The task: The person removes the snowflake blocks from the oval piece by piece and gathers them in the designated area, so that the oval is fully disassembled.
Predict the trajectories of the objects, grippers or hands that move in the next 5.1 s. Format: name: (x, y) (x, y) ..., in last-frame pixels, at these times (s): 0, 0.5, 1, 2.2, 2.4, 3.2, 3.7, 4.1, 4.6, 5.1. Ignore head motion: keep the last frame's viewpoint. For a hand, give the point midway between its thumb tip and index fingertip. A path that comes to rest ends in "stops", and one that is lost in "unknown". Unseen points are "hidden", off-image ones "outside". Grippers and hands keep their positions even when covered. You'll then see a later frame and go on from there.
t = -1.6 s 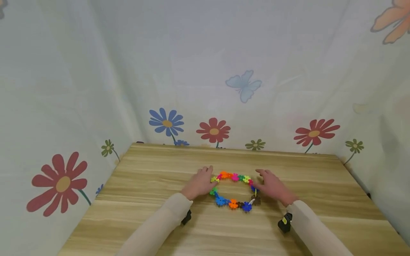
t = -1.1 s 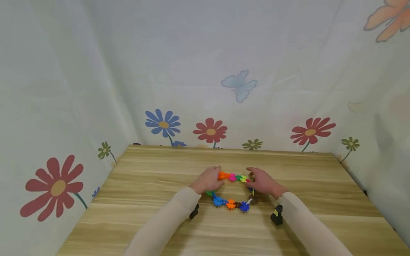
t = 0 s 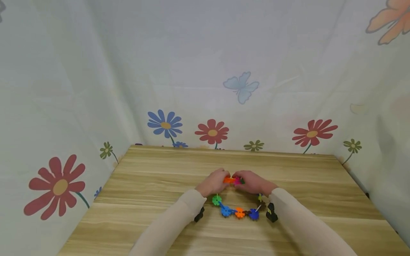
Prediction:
orange snowflake block: (232, 181) (233, 181) (233, 180) (235, 177) (235, 177) (234, 178) (233, 177) (234, 176) (233, 177) (220, 171)
left hand: (225, 180) (226, 180) (225, 180) (222, 180) (222, 179) (230, 177) (228, 177) (231, 177) (230, 177) (217, 172)

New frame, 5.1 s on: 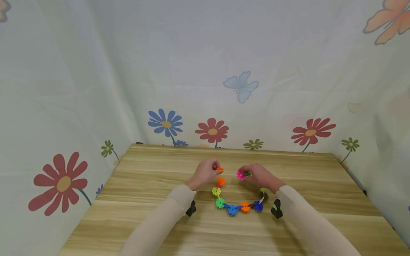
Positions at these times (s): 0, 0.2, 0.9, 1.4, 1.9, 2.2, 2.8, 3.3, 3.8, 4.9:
orange snowflake block: (220, 169) (211, 167) (182, 168) (172, 170) stops
left hand: (217, 169) (208, 167) (180, 167) (171, 170) (169, 170) (168, 169) (176, 165) (201, 171) (220, 174) (228, 175)

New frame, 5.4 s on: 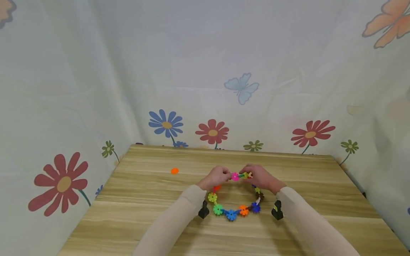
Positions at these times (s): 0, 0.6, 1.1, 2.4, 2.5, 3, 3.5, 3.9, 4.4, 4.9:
pink snowflake block: (234, 176) (233, 175) (232, 175) (196, 168) (193, 170) (189, 172) stops
left hand: (227, 175) (231, 174) (230, 173) (192, 168) (191, 169) (187, 172) (186, 171) (192, 170) (212, 174) (224, 176)

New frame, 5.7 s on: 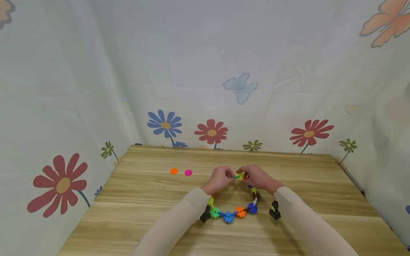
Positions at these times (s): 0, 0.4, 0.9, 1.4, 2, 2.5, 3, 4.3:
dark green snowflake block: (235, 176) (234, 175) (233, 175) (234, 175) (233, 177) (231, 178) (230, 177) (199, 172)
left hand: (229, 177) (229, 175) (229, 176) (232, 176) (230, 177) (228, 177) (228, 176) (196, 172)

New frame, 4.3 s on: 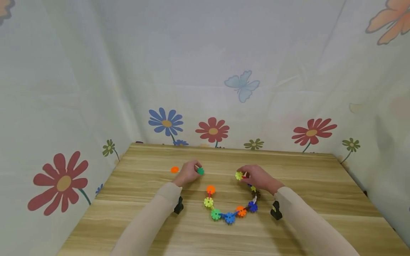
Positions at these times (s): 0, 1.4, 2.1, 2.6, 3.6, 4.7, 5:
multicolored snowflake block chain: (241, 211) (241, 211) (241, 211) (241, 210) (248, 207) (255, 204) (255, 203)
left hand: (198, 170) (209, 169) (226, 174) stops

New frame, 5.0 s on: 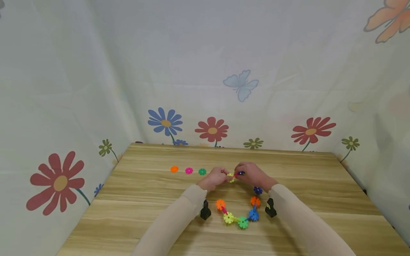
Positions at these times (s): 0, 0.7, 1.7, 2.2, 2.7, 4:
yellow snowflake block: (231, 177) (225, 175) (194, 172) (181, 175) (174, 177) (173, 179)
left hand: (226, 176) (221, 173) (192, 172) (178, 174) (171, 177) (213, 175)

